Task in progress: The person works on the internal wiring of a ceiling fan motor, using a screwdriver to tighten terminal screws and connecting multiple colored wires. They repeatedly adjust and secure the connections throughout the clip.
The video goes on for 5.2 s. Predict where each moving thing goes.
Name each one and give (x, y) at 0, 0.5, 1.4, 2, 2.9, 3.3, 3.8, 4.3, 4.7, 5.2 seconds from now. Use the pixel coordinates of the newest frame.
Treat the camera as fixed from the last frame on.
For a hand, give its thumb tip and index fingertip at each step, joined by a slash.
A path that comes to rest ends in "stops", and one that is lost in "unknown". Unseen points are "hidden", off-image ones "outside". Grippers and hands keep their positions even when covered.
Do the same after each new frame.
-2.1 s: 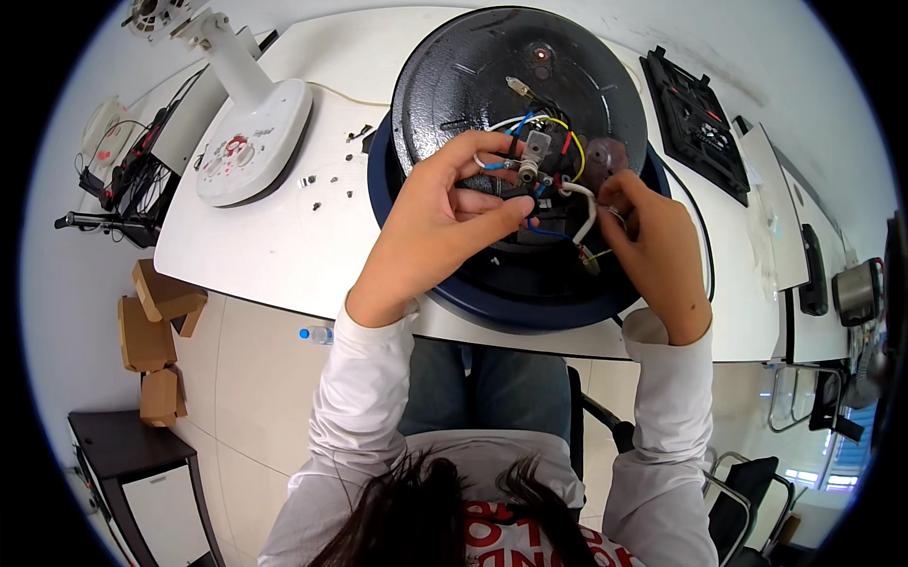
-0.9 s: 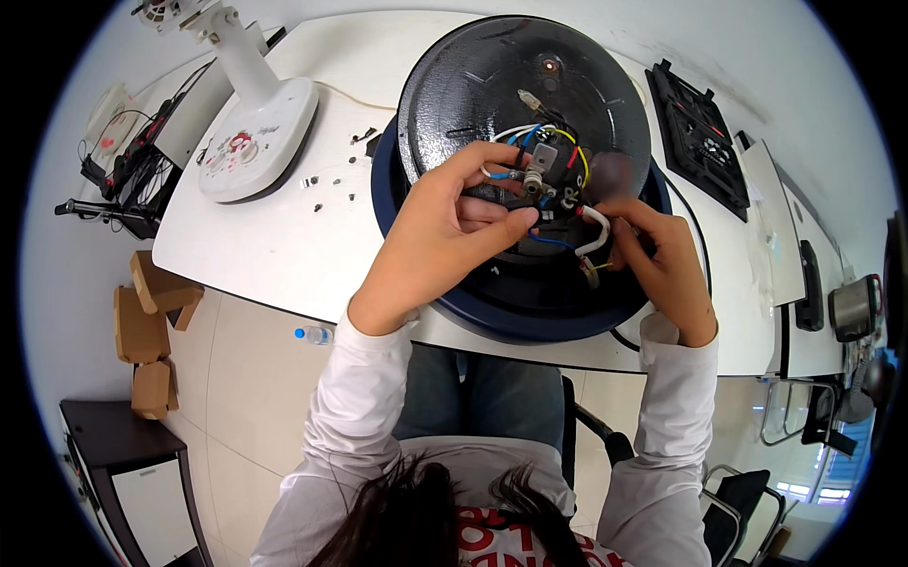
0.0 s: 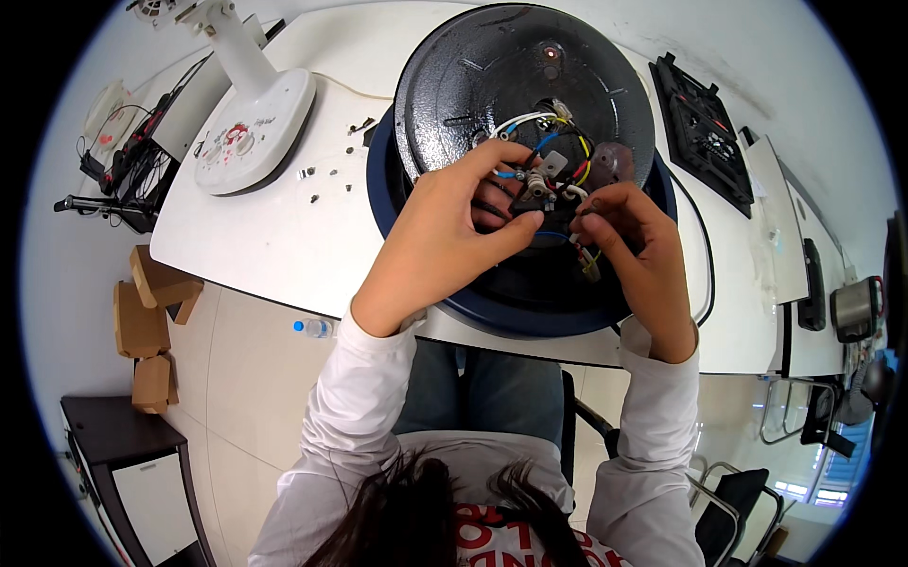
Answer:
metal thermostat switch with colored wires: (538, 179) (543, 184) (541, 191) (527, 187) (522, 178) (523, 175) (535, 196) (532, 188) (548, 202) (551, 205)
yellow-green ground wire: (593, 257) (586, 265) (593, 249) (595, 253) (593, 248) (596, 238) (574, 247) (590, 249) hidden hidden
left hand: (538, 222)/(531, 164) (538, 224)/(534, 163) (533, 229)/(536, 164) (529, 217)/(525, 156) (522, 209)/(515, 144) (528, 208)/(518, 142) (531, 233)/(535, 166) (540, 223)/(522, 170) (543, 239)/(538, 183) (548, 232)/(546, 182)
right hand: (582, 221)/(585, 212) (559, 226)/(559, 216) (584, 206)/(580, 198) (591, 206)/(598, 192) (584, 227)/(592, 210) (593, 219)/(609, 208) (567, 234)/(577, 214) (587, 211)/(582, 204) (582, 220)/(580, 210) (575, 234)/(576, 220)

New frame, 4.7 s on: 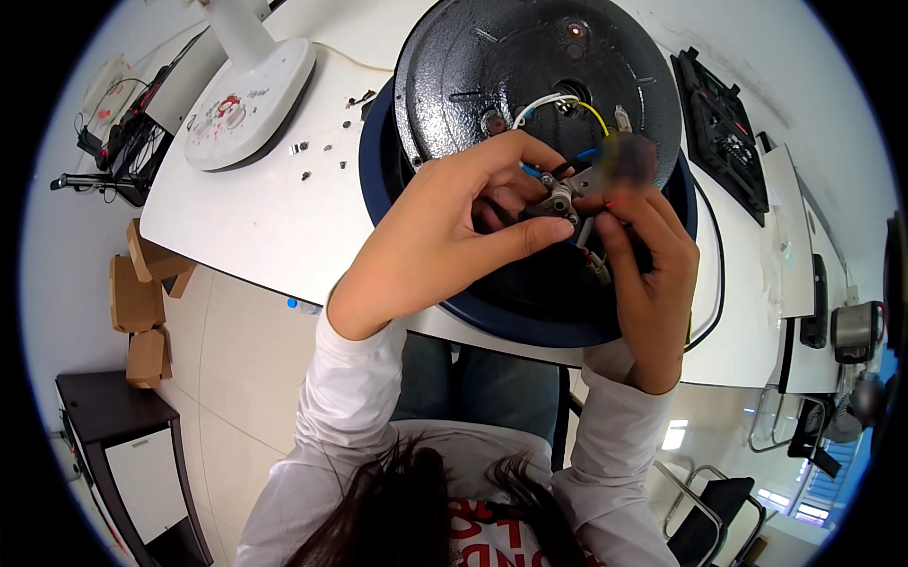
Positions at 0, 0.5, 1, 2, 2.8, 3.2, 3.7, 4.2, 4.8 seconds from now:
metal thermostat switch with colored wires: (563, 196) (566, 199) (555, 216) (556, 218) (558, 202) (552, 202) (555, 197) (555, 167) (544, 164)
white wire with blue ring terminal: (526, 116) (526, 116) (526, 116) (526, 116) (567, 147) (612, 115) (587, 135) (577, 146) (554, 139)
left hand: (556, 238)/(553, 174) (562, 231)/(563, 172) (547, 233)/(556, 186) (544, 232)/(534, 205) (541, 217)/(529, 201) (540, 212)/(527, 198) (543, 207)/(527, 192) (548, 174)/(527, 173) (545, 162)/(534, 162)
right hand: (599, 218)/(597, 207) (590, 233)/(592, 218) (587, 241)/(592, 219) (593, 224)/(595, 202) (591, 132)/(588, 118) (610, 116)/(603, 103) (594, 137)/(588, 122) (586, 151)/(583, 129) (562, 151)/(565, 128)

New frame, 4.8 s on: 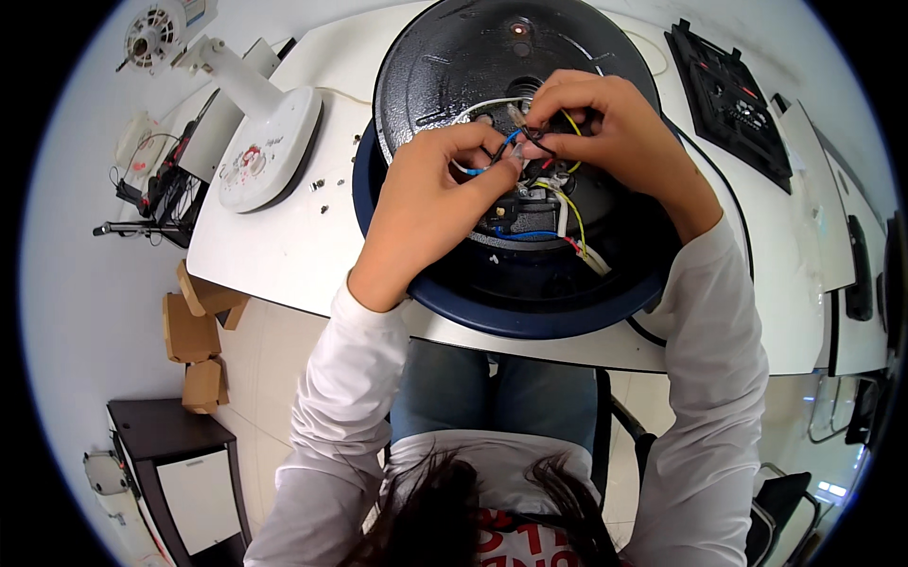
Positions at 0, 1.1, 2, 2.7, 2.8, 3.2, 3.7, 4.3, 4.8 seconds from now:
metal thermostat switch with colored wires: (516, 166) (496, 179) (488, 168) (477, 174) (501, 176) hidden hidden hidden hidden
left hand: (514, 164)/(508, 166) (508, 182)/(498, 172) (499, 170)/(490, 156) (473, 179)/(468, 139) (492, 178)/(488, 144) (582, 153)/(578, 147) (643, 179)/(642, 178) (660, 186)/(654, 180) (631, 183)/(626, 175)
right hand: (533, 150)/(533, 127) (520, 154)/(532, 137) (506, 158)/(518, 131) (519, 31)/(506, 0) (438, 4)/outside (309, 166)/(299, 156) (370, 167)/(363, 163) (365, 170)/(359, 166) (347, 204)/(340, 197)

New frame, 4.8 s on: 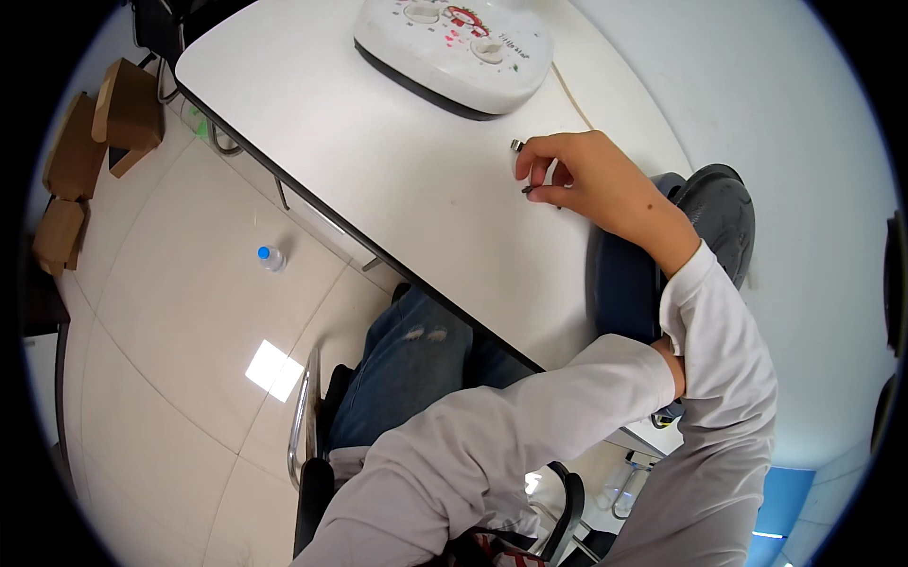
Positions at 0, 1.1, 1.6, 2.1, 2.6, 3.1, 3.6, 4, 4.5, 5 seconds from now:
small dark screw: (528, 189) (707, 329) (705, 325) (702, 323) hidden hidden hidden (705, 328) hidden hidden
left hand: (717, 346)/(711, 336) (685, 310)/(683, 290) (688, 311)/(683, 290) (686, 307)/(680, 292) (686, 310)/(681, 296) (684, 308)/(681, 296) (687, 308)/(683, 293) (689, 309)/(686, 294) (694, 313)/(693, 297) (691, 314)/(693, 297)
right hand: (536, 195)/(533, 181) (688, 331)/(701, 324) (686, 325)/(695, 319) (684, 323)/(692, 317) (683, 322)/(693, 312) (685, 326)/(693, 317) (694, 328)/(703, 318) (687, 327)/(695, 322) (686, 323)/(696, 316) (683, 322)/(688, 316)

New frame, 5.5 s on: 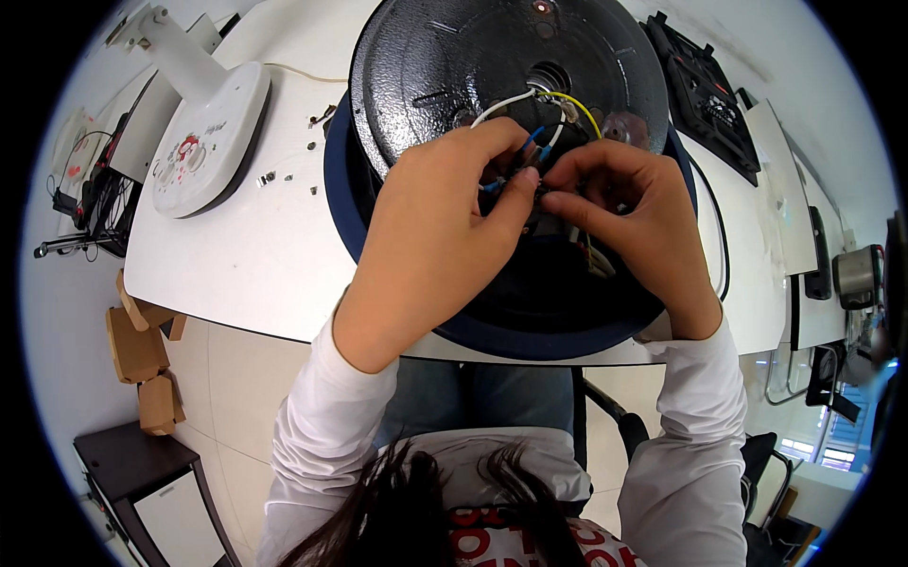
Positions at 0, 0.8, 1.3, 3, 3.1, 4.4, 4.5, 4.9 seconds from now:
metal thermostat switch with colored wires: (536, 173) (535, 179) (536, 174) (536, 182) (535, 183) (529, 191) stops
small dark screw: hidden (548, 190) hidden hidden hidden (540, 171) stops
left hand: (528, 179)/(518, 157) (525, 174)/(517, 159) (525, 173)/(519, 158) (529, 174)/(526, 158) (529, 174)/(526, 157) (536, 180)/(532, 162) stops
right hand: (548, 208)/(554, 187) (553, 204)/(566, 190) (550, 195)/(561, 183) (556, 192)/(564, 177) (556, 193)/(565, 179) (557, 184)/(558, 162) (560, 180)/(565, 159) (562, 177)/(564, 157)

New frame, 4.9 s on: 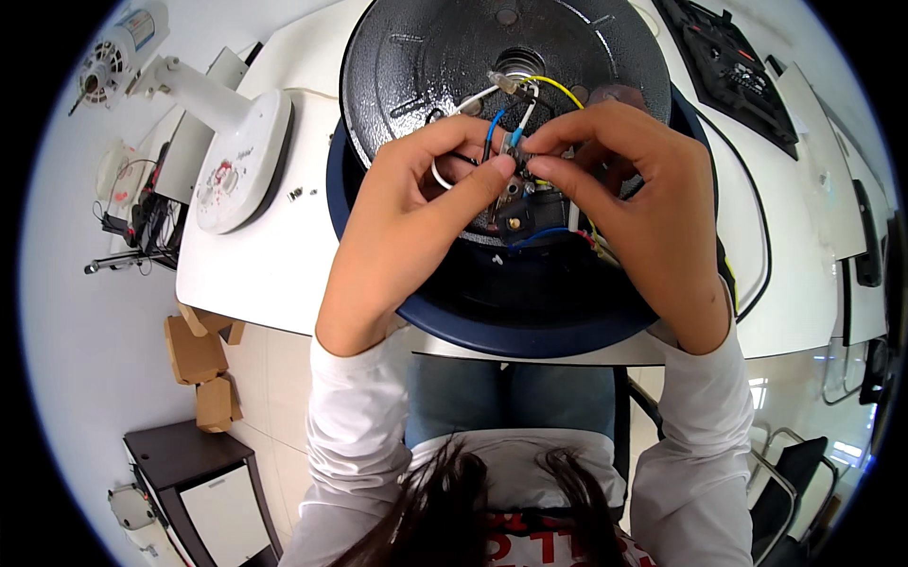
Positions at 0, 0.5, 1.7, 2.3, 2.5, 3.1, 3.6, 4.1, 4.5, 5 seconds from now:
metal thermostat switch with colored wires: (511, 183) (506, 188) (517, 188) (538, 168) stops
white wire with blue ring terminal: (515, 137) (508, 142) (519, 139) (535, 130) (536, 131) (539, 131) (541, 137) stops
small dark screw: (524, 156) (529, 168) (540, 184) (553, 157) (557, 152) (567, 164) hidden hidden hidden hidden
right hand: (542, 164)/(542, 142) (551, 173)/(550, 153) (552, 198)/(556, 173) (564, 169)/(558, 143) (568, 166)/(562, 139) (574, 176)/(569, 151) (565, 172)/(557, 142) (555, 166)/(539, 137) (559, 166)/(545, 144) (567, 167)/(558, 145)

